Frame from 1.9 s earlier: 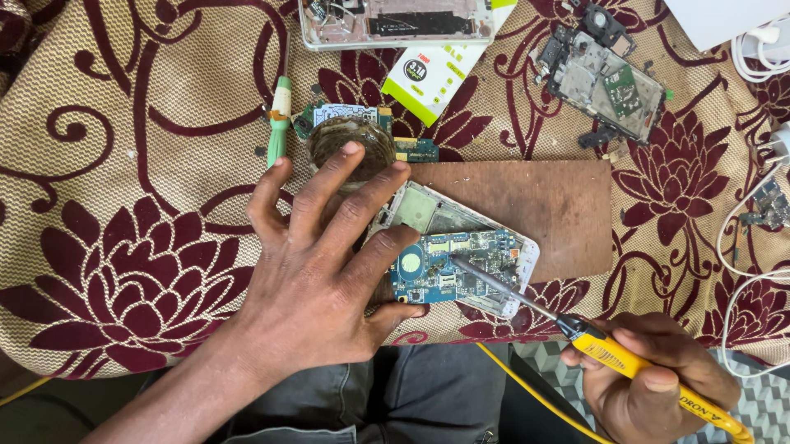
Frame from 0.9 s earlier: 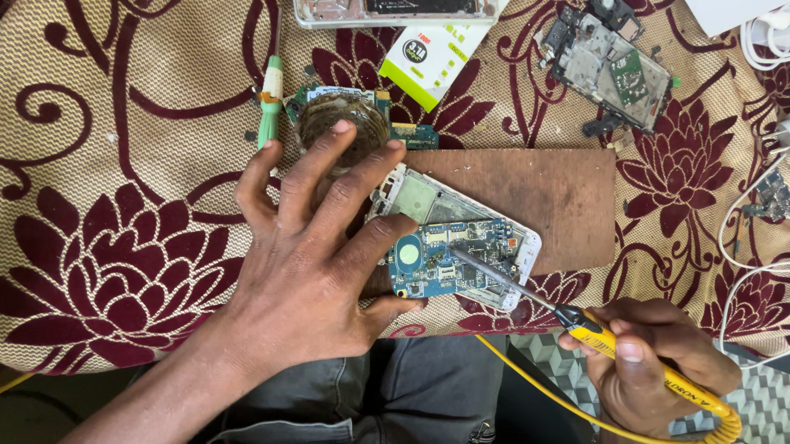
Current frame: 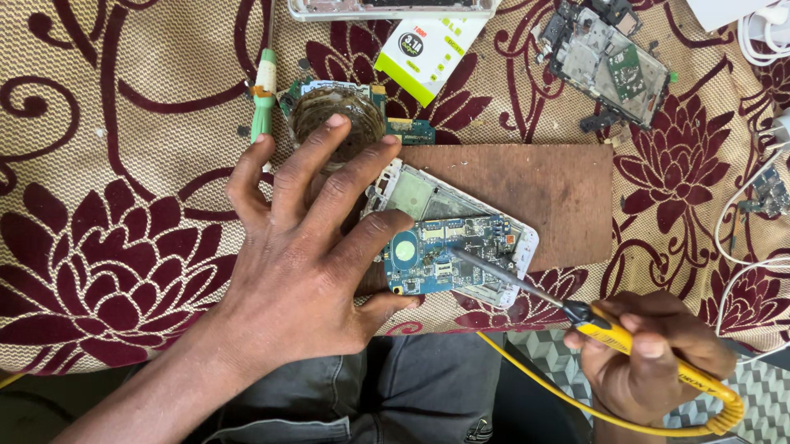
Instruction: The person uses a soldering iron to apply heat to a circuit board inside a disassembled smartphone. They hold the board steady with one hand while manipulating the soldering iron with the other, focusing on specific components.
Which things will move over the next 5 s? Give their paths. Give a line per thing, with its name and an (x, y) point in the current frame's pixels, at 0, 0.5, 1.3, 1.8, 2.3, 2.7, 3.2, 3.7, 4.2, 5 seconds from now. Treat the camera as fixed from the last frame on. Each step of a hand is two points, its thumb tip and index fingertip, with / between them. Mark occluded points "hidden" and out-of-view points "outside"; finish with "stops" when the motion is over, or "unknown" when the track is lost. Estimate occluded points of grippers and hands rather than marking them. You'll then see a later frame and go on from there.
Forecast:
yellow soldering iron: (595, 324) (589, 334) (595, 353) (575, 350) (587, 346) (583, 343) (578, 345) (572, 348) (579, 347) (572, 349)
right hand: (655, 340)/(638, 334) (613, 349)/(629, 332) (617, 380)/(639, 359) (595, 372)/(621, 359) (615, 368)/(621, 350) (616, 362)/(613, 351) (606, 374)/(616, 353) (600, 377)/(609, 365) (609, 372)/(615, 354) (602, 387)/(612, 369)

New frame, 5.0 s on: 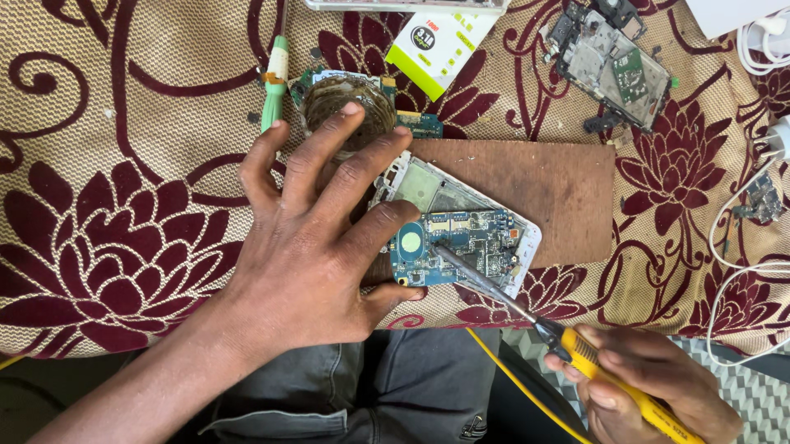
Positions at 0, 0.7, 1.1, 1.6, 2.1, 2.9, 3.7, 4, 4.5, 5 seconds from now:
yellow soldering iron: (571, 348) (571, 355) (570, 354) (571, 348) (556, 345) (562, 349) (545, 356) (540, 368) (546, 359) (502, 374)
left hand: (406, 303)/(401, 229) (406, 306)/(404, 228) (416, 305)/(406, 225) (413, 310)/(406, 229) (416, 310)/(407, 228) (425, 299)/(412, 218) (419, 296)/(415, 216) (418, 293)/(415, 216) (418, 294)/(411, 215) (417, 289)/(419, 215)
right hand: (600, 386)/(612, 369) (603, 367)/(583, 340) (609, 393)/(618, 367) (608, 384)/(611, 358) (563, 375)/(590, 349) (576, 354)/(601, 336) (561, 364)/(572, 367) (553, 374)/(568, 375) (561, 372)/(576, 379) (501, 409)/(529, 392)

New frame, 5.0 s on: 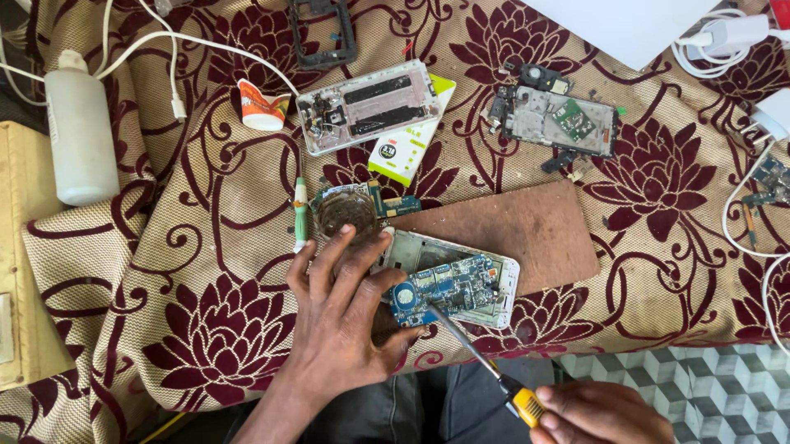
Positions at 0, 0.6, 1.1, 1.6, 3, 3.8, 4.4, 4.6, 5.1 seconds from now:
yellow soldering iron: (518, 396) (512, 405) (517, 411) (519, 409) (527, 403) (544, 389) (570, 317) (579, 313) (564, 343)
right hand: (528, 430)/(542, 407) (530, 428)/(544, 412) (539, 416)/(543, 403) (535, 431)/(544, 405) (536, 425)/(544, 412) (575, 392)/(580, 401) (600, 301)/(594, 314) (614, 300)/(610, 322) (594, 370)/(593, 339)

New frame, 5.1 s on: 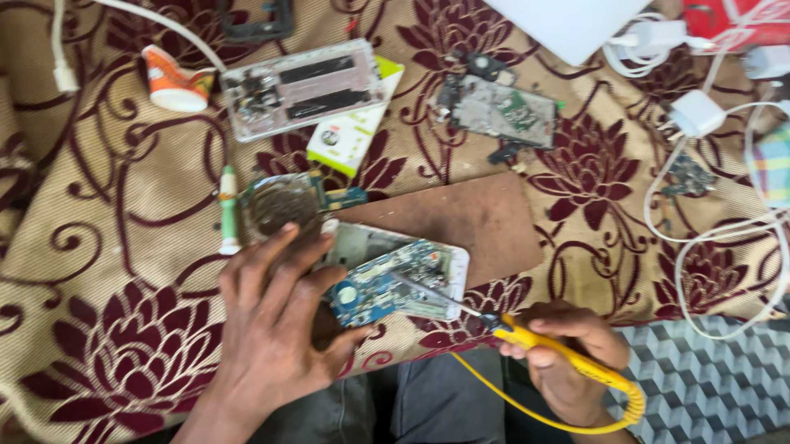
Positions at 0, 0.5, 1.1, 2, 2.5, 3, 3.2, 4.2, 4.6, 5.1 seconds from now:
yellow soldering iron: (512, 331) (511, 329) (503, 317) (504, 324) (504, 322) (495, 321) (492, 325) stops
blue circuit board: (385, 284) (387, 284) (386, 284) (383, 286) (385, 284) (376, 282) (369, 283) (361, 280) (356, 274) (331, 269)
left hand: (366, 332)/(336, 273) (369, 331)/(335, 276) (370, 329)/(341, 278) (355, 327)/(341, 274) (358, 325)/(339, 275) (352, 320)/(333, 272) (350, 324)/(325, 271) (334, 316)/(317, 266) (310, 312)/(306, 266) (275, 248)/(262, 231)
right hand: (540, 356)/(539, 325) (519, 350)/(535, 324) (532, 323)/(520, 295) (531, 333)/(511, 320) (534, 329)/(511, 316) (528, 332)/(507, 318) (524, 336)/(500, 324) (525, 341)/(503, 328) (516, 343)/(500, 327) (510, 352)/(498, 333)

